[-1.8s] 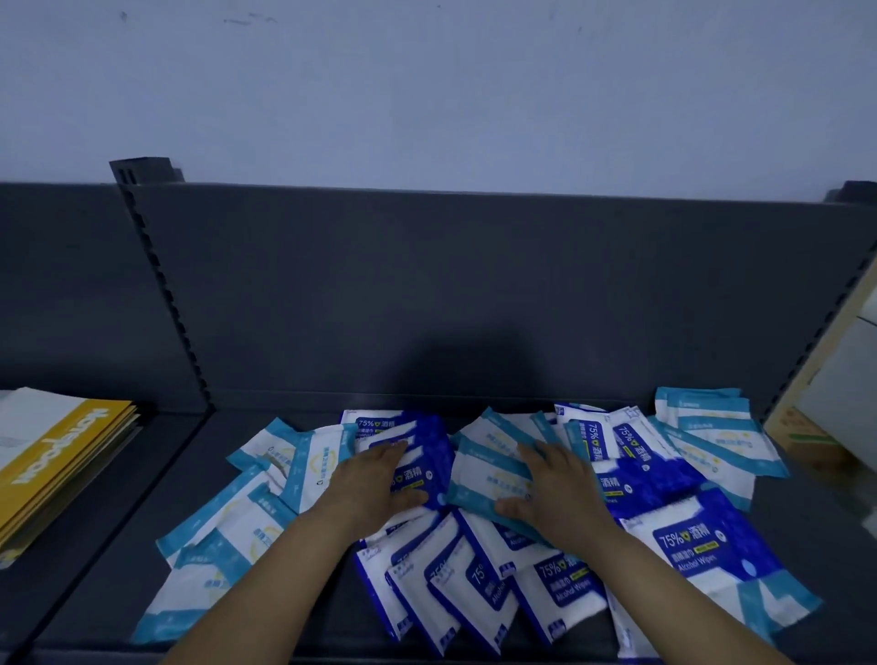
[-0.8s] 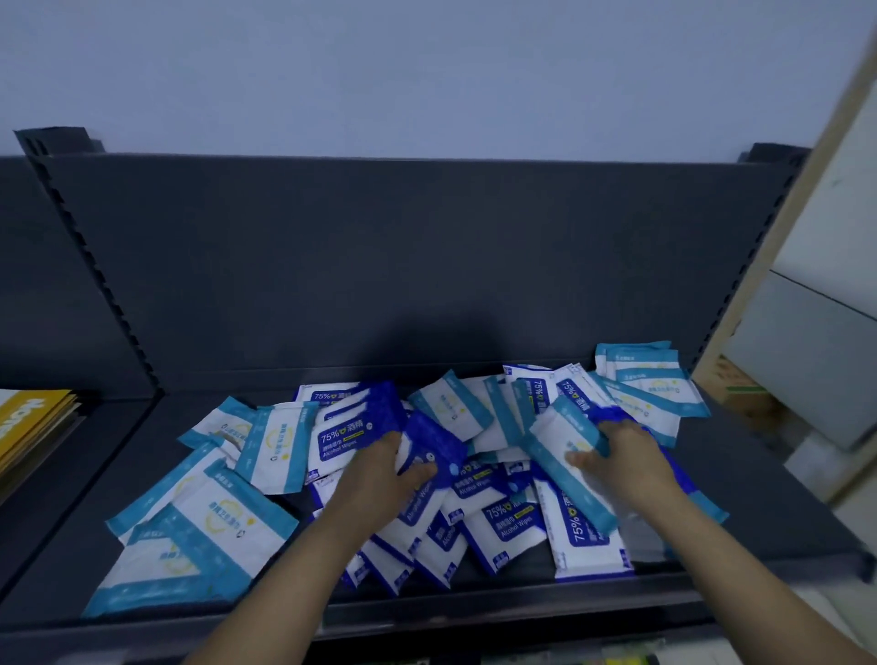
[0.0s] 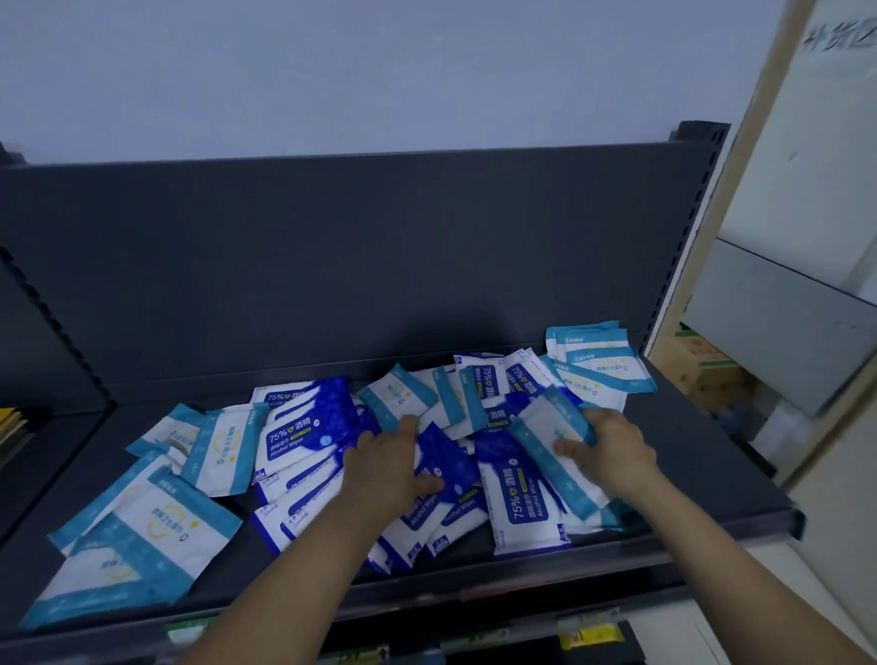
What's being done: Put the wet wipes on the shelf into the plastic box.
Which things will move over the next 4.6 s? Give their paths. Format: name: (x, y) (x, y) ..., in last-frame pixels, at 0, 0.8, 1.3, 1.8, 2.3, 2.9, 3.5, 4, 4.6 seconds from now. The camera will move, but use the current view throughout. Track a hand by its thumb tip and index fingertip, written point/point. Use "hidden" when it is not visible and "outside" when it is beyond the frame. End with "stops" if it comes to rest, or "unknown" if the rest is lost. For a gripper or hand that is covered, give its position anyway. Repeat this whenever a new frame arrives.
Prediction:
bunch of blue alcohol wipe packs: (430, 483) (352, 496) (456, 502) (513, 487) (230, 557) hidden hidden hidden hidden
bunch of teal and blue wipe packs: (562, 450) (567, 471) (616, 424) (648, 448) (444, 473) hidden hidden hidden hidden
left hand: (446, 478)/(416, 418) (372, 474)/(349, 469) (469, 475)/(453, 467) (523, 473)/(497, 455) (256, 527)/(214, 522) unknown
right hand: (549, 440)/(563, 436) (548, 469)/(584, 441) (596, 411)/(637, 381) (622, 437)/(670, 406) (436, 452)/(469, 396) outside unknown

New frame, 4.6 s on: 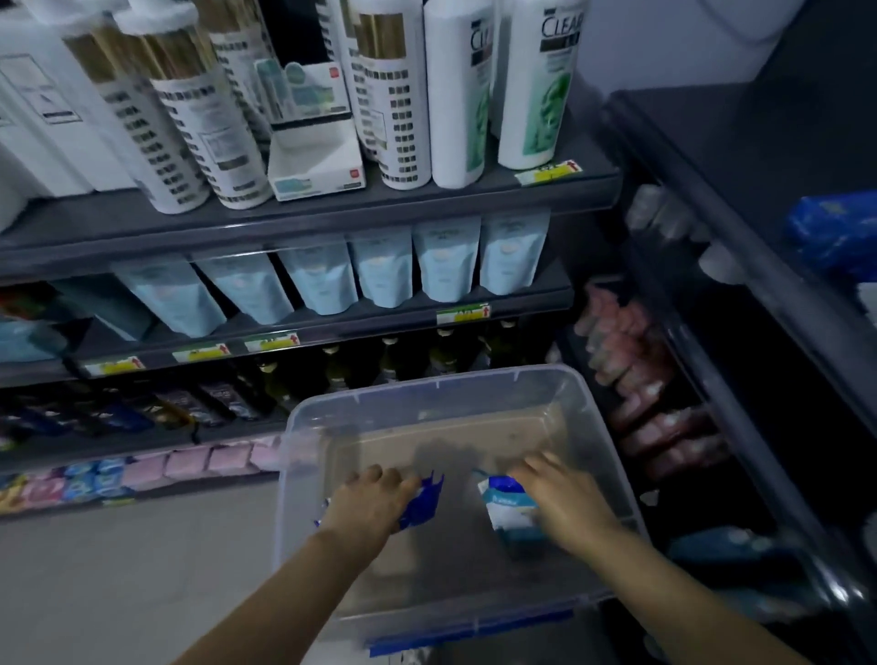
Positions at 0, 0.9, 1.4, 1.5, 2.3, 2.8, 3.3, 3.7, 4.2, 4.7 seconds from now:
bunch of blue alcohol wipe packs: (408, 502) (527, 461) stops
left hand: (393, 500)/(412, 462) outside unknown
right hand: (534, 500)/(510, 466) outside unknown

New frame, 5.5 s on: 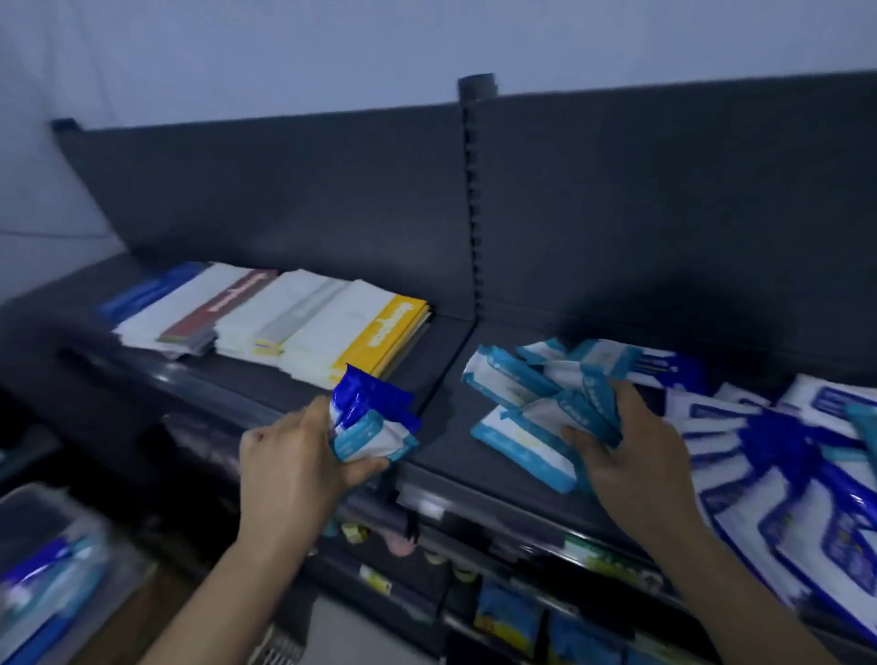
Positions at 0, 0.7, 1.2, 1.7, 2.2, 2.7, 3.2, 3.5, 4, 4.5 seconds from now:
bunch of teal and blue wipe packs: (370, 418) outside outside outside outside stops
bunch of teal wipe packs: (545, 404) outside outside outside (25, 581) stops
bunch of blue alcohol wipe packs: (767, 500) (767, 500) (767, 500) (767, 500) (767, 500) (767, 500) (767, 500) (767, 500) (743, 481) (757, 464)
bunch of blue and teal wipe packs: hidden hidden hidden hidden hidden (864, 578) (864, 578) (864, 578) (854, 468) outside
left hand: (393, 468)/(339, 430) outside outside outside outside (107, 548)/(122, 529) (488, 532)/(505, 497) (648, 525)/(664, 470) (748, 504)/(749, 409) (751, 477)/(760, 395)
right hand: (562, 419)/(578, 381) outside outside outside outside (263, 539)/(268, 512) (671, 580)/(686, 534) (754, 566)/(825, 521) (849, 485)/(853, 452) outside

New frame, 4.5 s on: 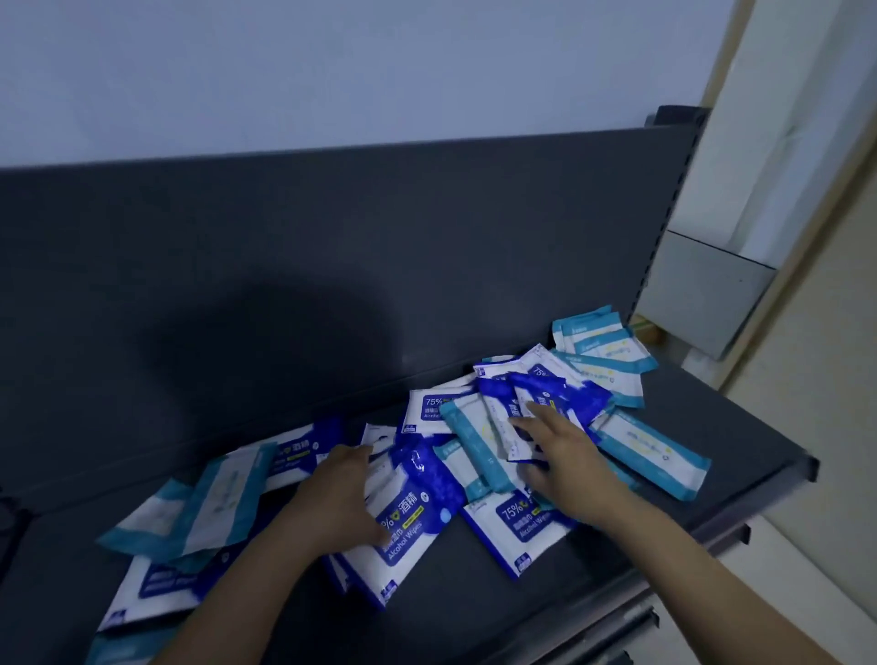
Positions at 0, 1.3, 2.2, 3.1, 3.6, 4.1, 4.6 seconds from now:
bunch of blue alcohol wipe packs: (400, 514) (462, 460) (357, 551) hidden hidden hidden hidden
bunch of blue and teal wipe packs: (521, 414) (573, 379) (489, 421) hidden hidden hidden hidden
left hand: (398, 536)/(380, 440) (459, 459)/(436, 459) (340, 544)/(299, 546) unknown
right hand: (519, 463)/(511, 419) (580, 390)/(578, 353) (495, 426)/(490, 396) unknown

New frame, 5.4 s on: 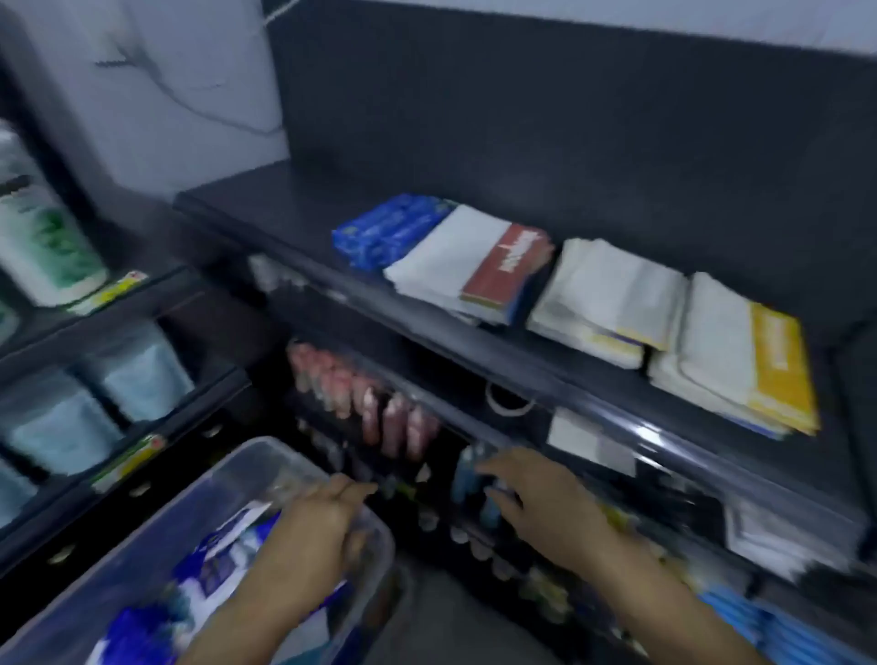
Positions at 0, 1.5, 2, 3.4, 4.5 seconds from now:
left hand: (363, 570)/(377, 509) outside outside outside outside
right hand: (485, 474)/(464, 449) outside outside outside outside

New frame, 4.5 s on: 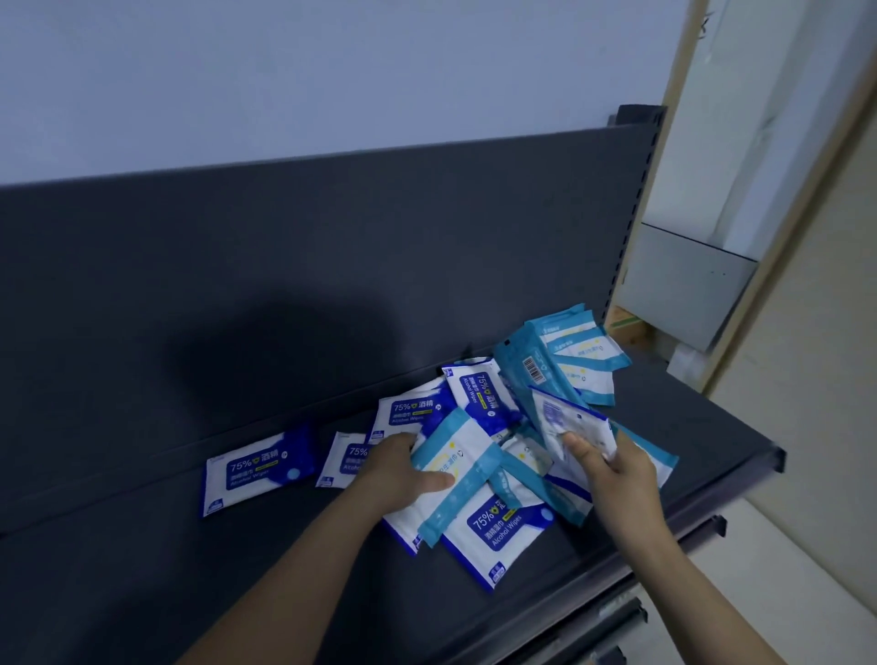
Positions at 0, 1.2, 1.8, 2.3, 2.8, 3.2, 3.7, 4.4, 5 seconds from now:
bunch of teal and blue wipe packs: (449, 473) (272, 489) hidden hidden hidden hidden hidden hidden hidden
bunch of blue and teal wipe packs: (555, 409) (442, 427) outside hidden hidden hidden hidden hidden hidden
left hand: (453, 476)/(421, 449) (272, 516)/(240, 494) unknown
right hand: (567, 430)/(571, 429) (459, 451)/(453, 435) outside unknown

